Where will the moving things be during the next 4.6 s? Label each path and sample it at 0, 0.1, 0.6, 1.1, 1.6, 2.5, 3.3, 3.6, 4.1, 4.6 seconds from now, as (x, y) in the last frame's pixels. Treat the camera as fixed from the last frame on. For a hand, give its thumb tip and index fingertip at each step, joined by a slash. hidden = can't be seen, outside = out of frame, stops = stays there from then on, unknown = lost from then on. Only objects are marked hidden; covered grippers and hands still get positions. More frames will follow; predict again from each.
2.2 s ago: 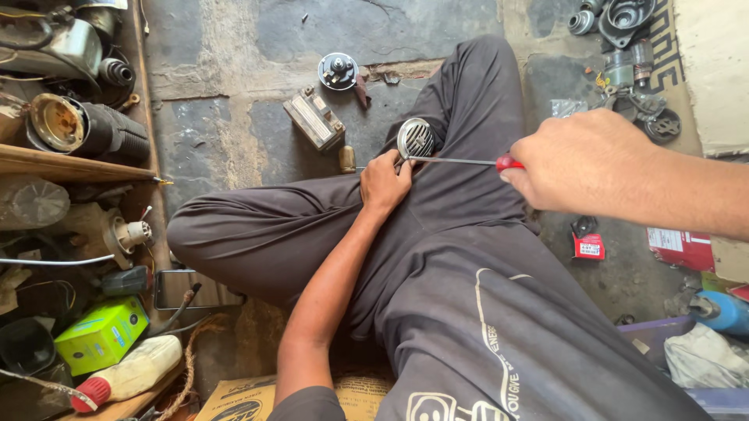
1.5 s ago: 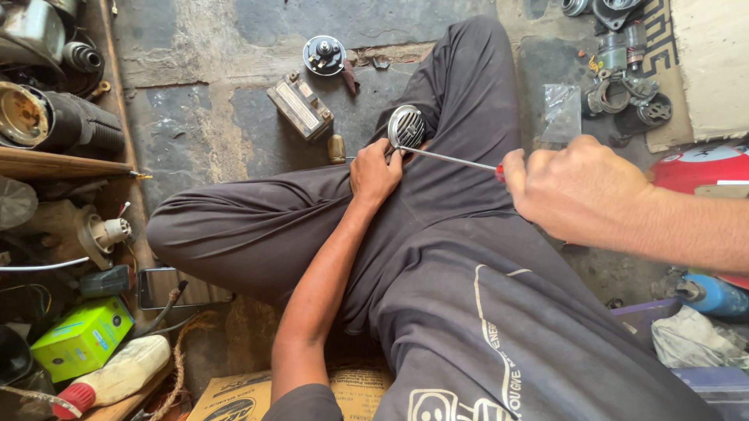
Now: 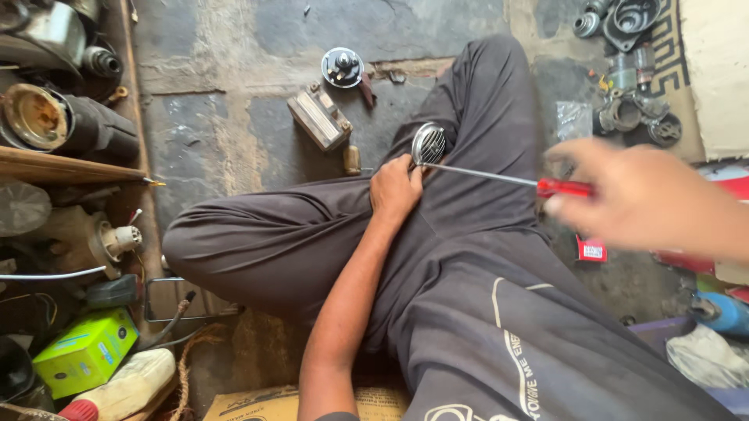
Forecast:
red-handled screwdriver: (544, 186) (545, 185) (548, 193) (550, 193) (540, 196) (542, 210) (546, 211) (545, 213) (557, 206) (566, 194)
right hand: (561, 201)/(560, 158) (568, 192)/(558, 184) (557, 211)/(558, 194) (576, 186)/(571, 187) (564, 225)/(555, 190) (573, 245)/(564, 211) (569, 238)/(559, 207) (571, 238)/(559, 227) (577, 235)/(564, 217) (585, 232)/(570, 205)

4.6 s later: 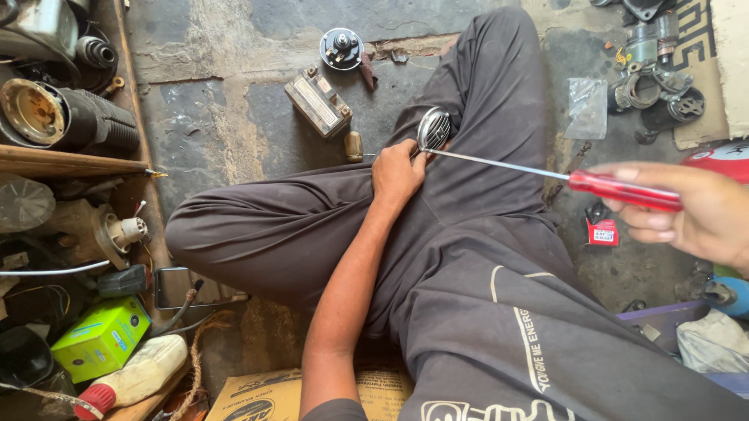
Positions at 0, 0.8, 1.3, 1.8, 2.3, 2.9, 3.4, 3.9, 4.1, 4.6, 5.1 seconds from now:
red-handled screwdriver: (577, 180) (575, 198) (579, 182) (580, 191) (587, 180) (591, 157) (625, 138) (656, 119) (652, 123) (611, 148) (619, 146)
round horn with chrome grille: (433, 129) (437, 129) (437, 127) (438, 126) (438, 124) (442, 118) (451, 113) (452, 113) (456, 114) (455, 111) (452, 109)
left hand: (426, 152)/(418, 148) (429, 152)/(419, 151) (428, 150)/(420, 145) (432, 149)/(422, 148) (431, 148)/(423, 144) (440, 138)/(427, 140) (451, 134)/(437, 135) (454, 135)/(437, 135) (456, 136)/(440, 137) (461, 134)/(441, 130) (444, 133)/(436, 129)
right hand: (596, 219)/(581, 192) (607, 221)/(590, 189) (609, 216)/(591, 184) (620, 215)/(601, 182) (625, 211)/(613, 173) (650, 188)/(665, 161) (678, 181)/(706, 126) (713, 150)/outside (631, 144)/(646, 107) (571, 143)/(581, 133) (569, 131)/(584, 124)

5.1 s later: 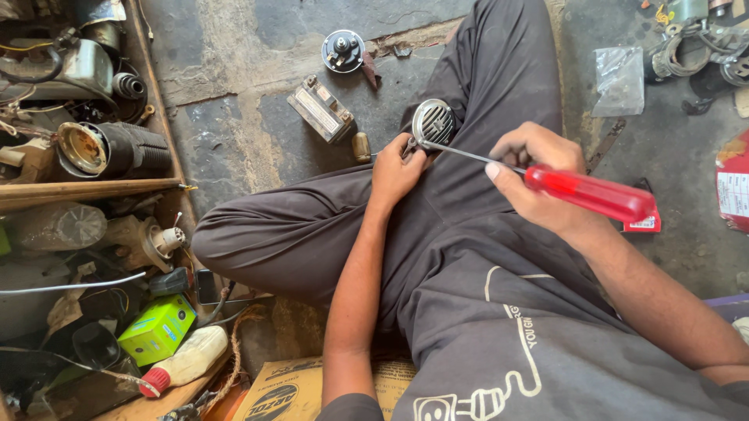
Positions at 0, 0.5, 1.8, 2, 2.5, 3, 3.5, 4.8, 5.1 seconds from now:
red-handled screwdriver: (534, 177) (542, 158) (639, 88) (632, 94) (609, 97) (604, 97) (604, 97) (513, 140) (520, 131)
round horn with chrome grille: (433, 123) (432, 118) (430, 121) (431, 120) (430, 119) (426, 120) (407, 135) (520, 181) (485, 155)
small metal spanner: (408, 147) (406, 143) (397, 135) (396, 133) (387, 134) (401, 143) (358, 124) hidden (400, 142)
left hand: (422, 149)/(418, 143) (417, 143)/(412, 131) (417, 129)/(411, 129) (413, 127)/(411, 128) (407, 130)/(403, 122) (415, 139)/(407, 130) (375, 120)/(362, 109) (469, 165)/(481, 142) (400, 148)/(412, 114)
right hand: (494, 164)/(504, 158) (498, 148)/(524, 128) (607, 55)/(620, 66) (597, 63)/(605, 79) (574, 71)/(582, 85) (567, 73)/(577, 86) (567, 73)/(578, 86) (526, 125)/(492, 144) (479, 140)/(509, 124)

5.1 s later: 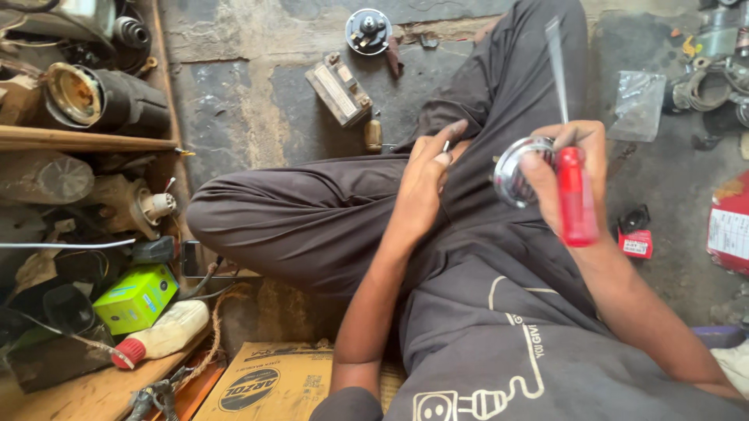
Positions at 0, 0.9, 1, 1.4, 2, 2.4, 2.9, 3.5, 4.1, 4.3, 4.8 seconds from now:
red-handled screwdriver: (569, 156) (494, 101) (480, 98) (491, 104) (499, 100) (493, 104) (481, 114) (488, 108) (678, 136) (633, 134) (617, 139)
round horn with chrome grille: (521, 171) (465, 131) (458, 130) (462, 135) (463, 131) (461, 135) (460, 144) (458, 131) stops
left hand: (446, 153)/(461, 122) (447, 145)/(450, 143) (447, 142)/(450, 145) (452, 145)/(451, 146) (441, 136)/(451, 137) (447, 145)/(452, 146) (445, 151)/(450, 161) (462, 150)/(450, 150) (462, 150)/(446, 146) (467, 150)/(448, 148) (461, 152)/(444, 149)
right hand: (528, 159)/(557, 147) (464, 115)/(482, 97) (457, 111)/(476, 94) (467, 107)/(486, 98) (472, 101)/(485, 97) (468, 107)/(479, 101) (460, 119)/(475, 108) (463, 112)/(478, 94) (679, 129)/outside (617, 133)/(739, 90) (600, 134)/(712, 92)

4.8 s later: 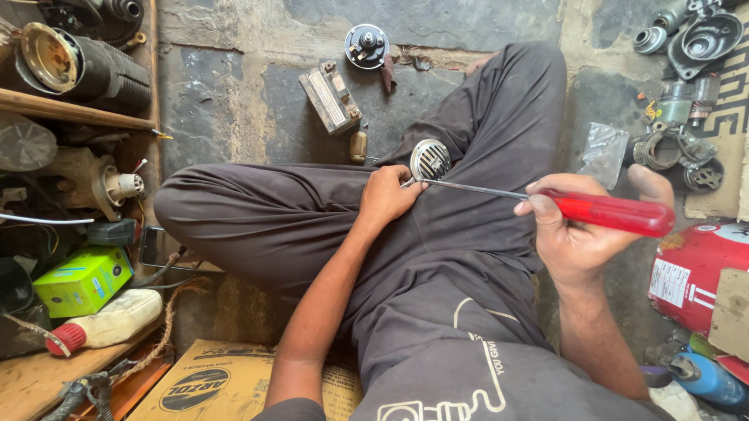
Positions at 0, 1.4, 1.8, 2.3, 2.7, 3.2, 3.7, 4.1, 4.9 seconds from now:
red-handled screwdriver: (548, 201) (535, 180) (523, 191) (529, 162) (557, 147) (564, 110) (556, 130) (571, 107) (562, 109)
round horn with chrome grille: (429, 160) (430, 156) (426, 156) (422, 140) (437, 145) (438, 140) (443, 140) (444, 140) (445, 154)
small metal spanner: (408, 182) (408, 177) (405, 178) (404, 167) hidden hidden hidden hidden hidden
left hand: (425, 184)/(410, 178) (426, 178)/(411, 172) (422, 177)/(408, 173) (423, 163)/(412, 163) (422, 151)/(419, 166) (425, 146)/(421, 160) (430, 146)/(427, 159) (428, 142)/(422, 156) (427, 153)/(423, 162)
right hand: (534, 195)/(623, 176) (542, 193)/(576, 162) (641, 216)/(608, 200) (672, 156)/(623, 166) (704, 152)/(657, 150) (703, 86)/(651, 100) (663, 122)/(626, 141) (694, 109)/(642, 101) (680, 54)/(617, 65)

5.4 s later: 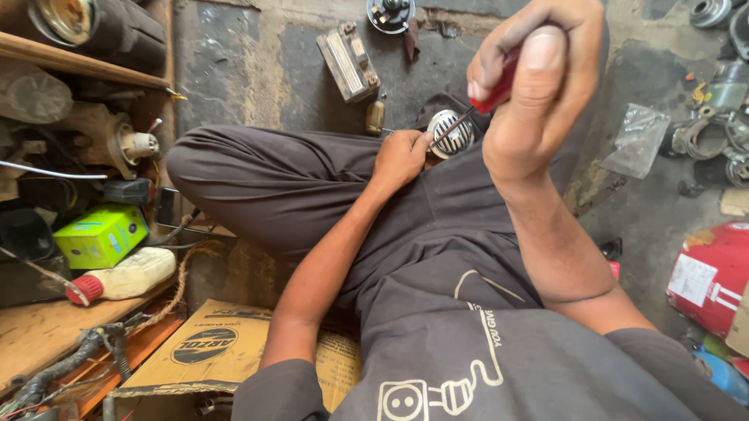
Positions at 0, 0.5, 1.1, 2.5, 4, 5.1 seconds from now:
red-handled screwdriver: (483, 103) (490, 105) (530, 111) (496, 185) (467, 207) (459, 190)
round horn with chrome grille: (449, 133) (446, 133) (457, 133) (407, 152) (393, 162) (395, 161)
left hand: (430, 132)/(428, 146) (427, 131)/(426, 146) (439, 131)/(437, 141) (406, 171)/(392, 163) (393, 184)/(381, 175) (396, 184)/(381, 175)
right hand: (550, 40)/(515, 51) (587, 53)/(548, 60) (658, 42)/(595, 90) (500, 203)/(529, 189) (464, 224)/(479, 193) (493, 223)/(467, 179)

